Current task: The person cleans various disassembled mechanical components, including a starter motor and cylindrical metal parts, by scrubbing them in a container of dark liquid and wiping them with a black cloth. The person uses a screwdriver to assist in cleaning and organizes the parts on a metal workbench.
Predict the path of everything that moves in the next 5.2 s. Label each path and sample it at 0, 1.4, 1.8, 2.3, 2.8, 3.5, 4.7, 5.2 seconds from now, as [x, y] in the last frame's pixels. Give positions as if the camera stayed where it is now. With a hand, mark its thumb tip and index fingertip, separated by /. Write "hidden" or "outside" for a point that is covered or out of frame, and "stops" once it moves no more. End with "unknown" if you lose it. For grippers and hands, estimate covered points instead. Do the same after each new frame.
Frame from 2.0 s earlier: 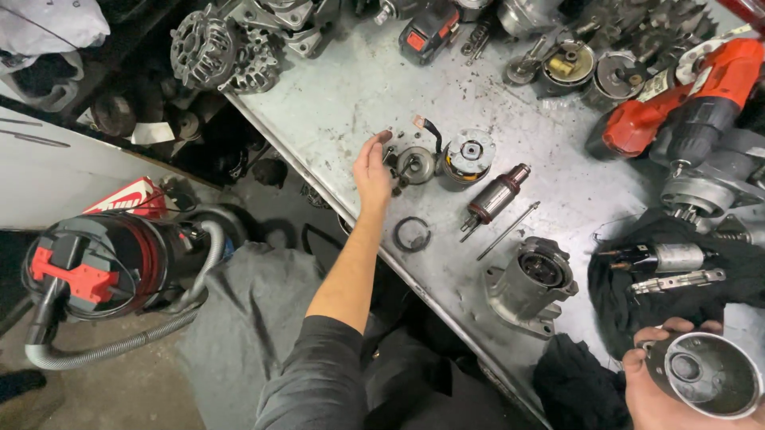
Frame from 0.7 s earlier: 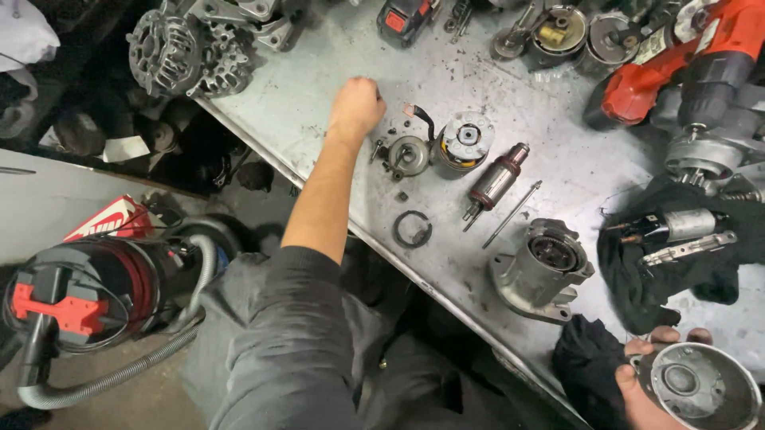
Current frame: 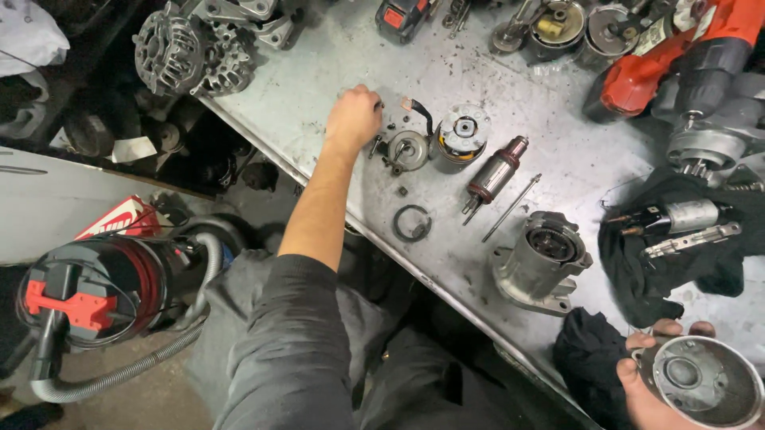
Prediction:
cup-shaped metal end cap: [700, 380] [525, 257] [588, 278] [620, 307] [612, 330] [643, 369] [545, 357] [640, 427]
round metal disc plate: [406, 149] [406, 149] [406, 149] [406, 149] [418, 148] [373, 122] [532, 306] [664, 309]
left hand: [380, 110]/[374, 106] [509, 214]/[534, 218] [426, 182]/[446, 180] [338, 131]/[342, 119] [423, 172]/[412, 127] [355, 121]/[365, 104] [517, 335]/[547, 272] [646, 331]/[700, 288]
right hand: [745, 370]/[702, 341] [510, 277]/[522, 221] [556, 296]/[593, 244] [585, 319]/[627, 271] [593, 344]/[631, 296] [632, 381]/[667, 343] [571, 374]/[567, 317] outside/[652, 385]

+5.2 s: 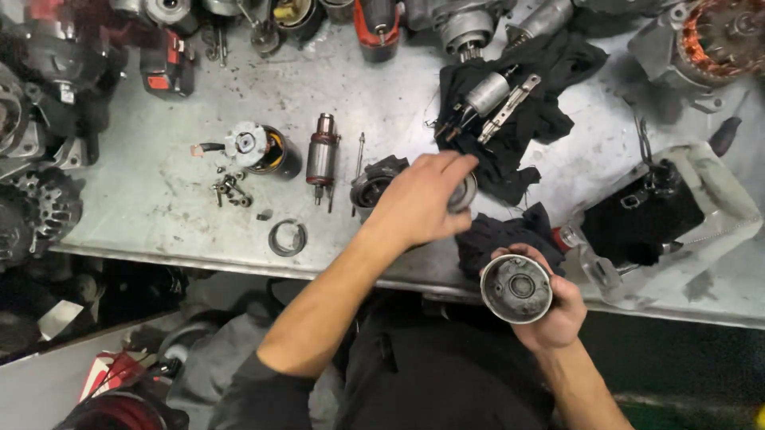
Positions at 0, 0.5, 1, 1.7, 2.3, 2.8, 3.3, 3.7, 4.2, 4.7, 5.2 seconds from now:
cup-shaped metal end cap: [516, 288] [560, 298] [582, 295] [525, 246] [519, 264] [523, 271] [613, 269] [713, 257] [669, 238] stops
round metal disc plate: [461, 191] hidden hidden [183, 223] [206, 199] [209, 216] stops
wire-handled cleaning brush: hidden [715, 236] [715, 236] [715, 236] [715, 236] [715, 236] [715, 236] [715, 236] [724, 247] [745, 217] [717, 251]
left hand: [464, 216]/[471, 159] [436, 171]/[432, 166] [428, 171]/[423, 170] [203, 214]/[179, 206] [222, 195]/[201, 192] [374, 238]/[371, 234] [602, 306]/[585, 249] [710, 286]/[697, 224] [664, 271]/[648, 215] [659, 269]/[651, 222] [661, 277]/[645, 214]
right hand: [556, 277]/[511, 249] [610, 288]/[555, 259] [634, 283]/[574, 255] [559, 228]/[508, 220] [560, 246]/[506, 236] [570, 262]/[519, 248] [672, 282]/[643, 247] outside outside outside outside/[756, 235]

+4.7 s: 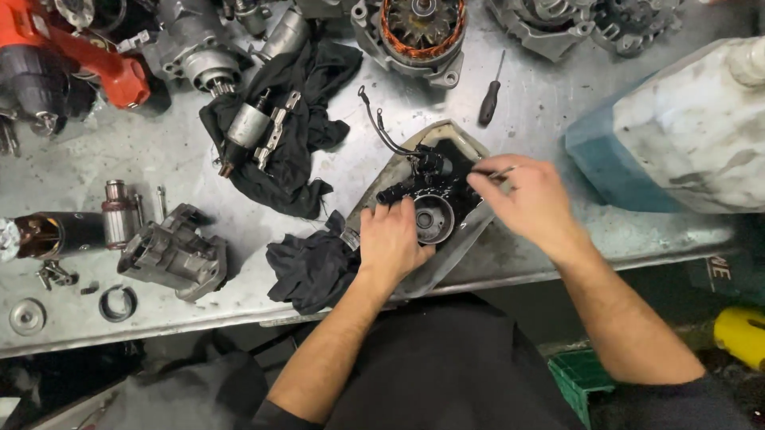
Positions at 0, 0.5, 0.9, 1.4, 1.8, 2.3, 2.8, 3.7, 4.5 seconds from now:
cup-shaped metal end cap: [429, 220] [428, 222] [421, 224] [413, 224] [410, 226] [417, 222] [416, 220] [420, 222] [422, 224]
wire-handled cleaning brush: [496, 176] [478, 216] [448, 209] [432, 214] [420, 214] [452, 227] [449, 220] [444, 230] [522, 196]
left hand: [430, 248]/[407, 206] [431, 255]/[404, 199] [425, 249]/[408, 204] [413, 249]/[400, 215] [415, 240]/[398, 218] [414, 242]/[397, 216] [416, 247]/[397, 219] [416, 238]/[397, 219] [422, 253]/[396, 223]
right hand: [477, 178]/[482, 165] [458, 215]/[454, 208] [423, 220]/[425, 211] [417, 212]/[418, 207] [405, 218]/[400, 209] [419, 228]/[416, 226] [427, 220]/[421, 216] [420, 234]/[415, 234] [460, 207]/[467, 205]

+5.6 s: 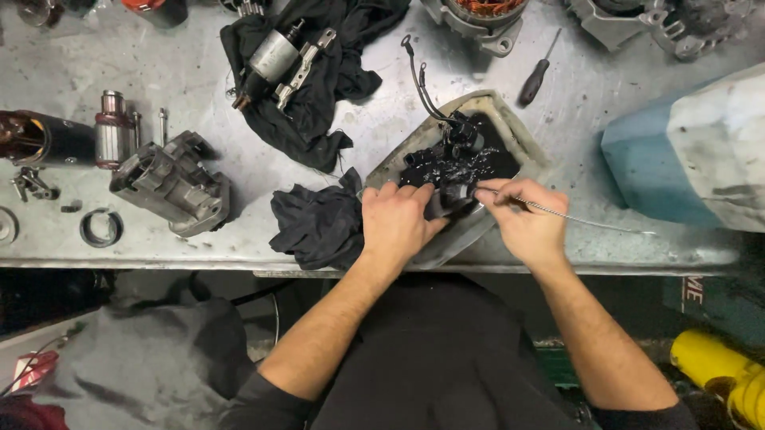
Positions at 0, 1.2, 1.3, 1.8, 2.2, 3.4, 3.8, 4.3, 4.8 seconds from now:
cup-shaped metal end cap: [449, 199] [445, 195] [447, 201] [450, 195] [440, 194] [431, 196] [437, 200] stops
wire-handled cleaning brush: [550, 210] [506, 212] [523, 207] [529, 208] [516, 179] [511, 196] [506, 180] [515, 201] [501, 220]
left hand: [443, 226]/[429, 186] [439, 223]/[426, 187] [439, 224]/[425, 188] [451, 217]/[426, 199] [442, 190]/[407, 198] [429, 222]/[405, 189] [436, 233]/[405, 199] [435, 238]/[430, 182] [439, 235]/[428, 179]
right hand: [487, 189]/[501, 195] [484, 191]/[501, 203] [490, 187]/[506, 199] [498, 190]/[514, 203] [503, 171]/[504, 168] [473, 178]/[481, 183] [505, 182]/[497, 176] [485, 189]/[489, 189] [478, 197]/[487, 201]

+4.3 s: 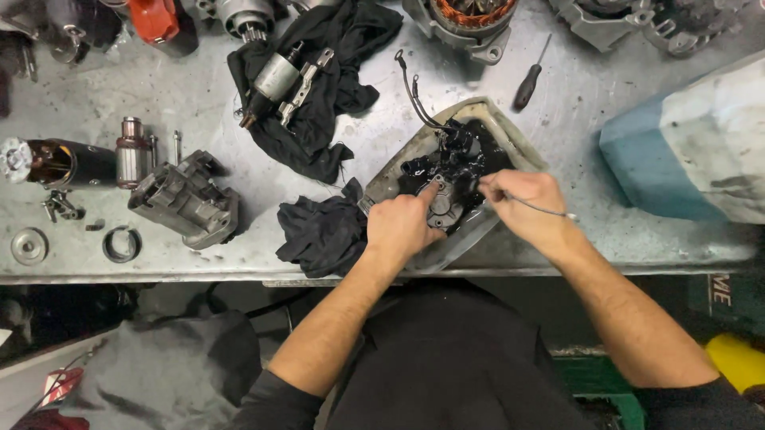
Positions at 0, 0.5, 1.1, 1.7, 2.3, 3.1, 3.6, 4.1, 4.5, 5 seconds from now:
cup-shaped metal end cap: [441, 204] [444, 201] [443, 199] [443, 195] [442, 200] [463, 197] [460, 197] [438, 206] [354, 170] [257, 190]
wire-handled cleaning brush: [519, 201] [505, 219] [484, 231] [499, 228] [519, 220] [515, 182] [577, 195] [522, 194] [465, 212] [465, 212]
left hand: [442, 239]/[435, 183] [445, 236]/[434, 181] [409, 213]/[425, 180] [407, 201]/[428, 182] [414, 213]/[427, 185] [463, 233]/[436, 173] [462, 235]/[435, 177] [446, 241]/[415, 182] [368, 211]/[322, 155] [267, 228]/[230, 174]
right hand: [489, 190]/[493, 189] [481, 197]/[491, 201] [458, 215]/[458, 209] [479, 214]/[475, 209] [500, 208]/[496, 201] [506, 171]/[504, 168] [515, 182]/[537, 192] [524, 187]/[518, 178] [489, 186]/[472, 181] [326, 254]/[345, 255]

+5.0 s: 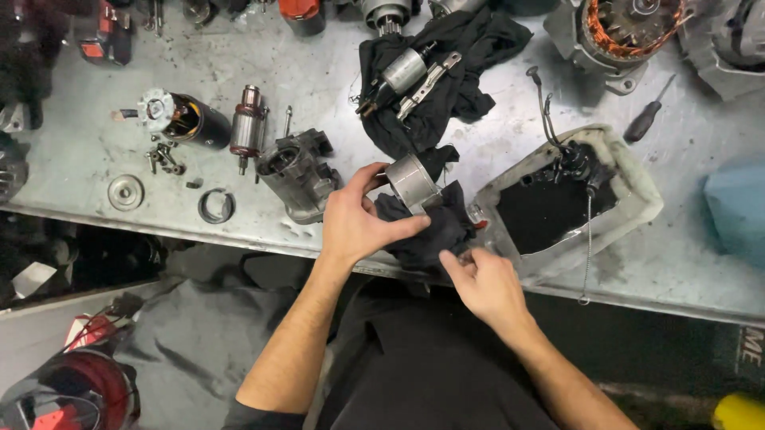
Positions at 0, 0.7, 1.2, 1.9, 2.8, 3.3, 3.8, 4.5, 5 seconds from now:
cup-shaped metal end cap: [411, 184] [398, 198] [375, 196] [364, 215] [368, 260] [418, 265] [452, 252] [431, 278] [409, 280]
black wiping cloth: [428, 233] [496, 307] [429, 253] [420, 238] [431, 305] [420, 307] [390, 264] [398, 278] [385, 278]
left hand: [420, 222]/[382, 165] [387, 248]/[375, 172] [363, 245]/[356, 174] [348, 265]/[350, 185] [322, 308]/[367, 215] [382, 321]/[405, 235] [347, 278]/[346, 255] [373, 316]/[374, 285] [341, 313]/[356, 272]
right hand: [447, 256]/[462, 260] [589, 315]/[522, 271] [436, 283]/[431, 268] [421, 224]/[425, 217] [429, 322]/[425, 285] [402, 295]/[427, 247] [412, 261]/[482, 242] [401, 298]/[453, 270] [382, 303]/[436, 272]

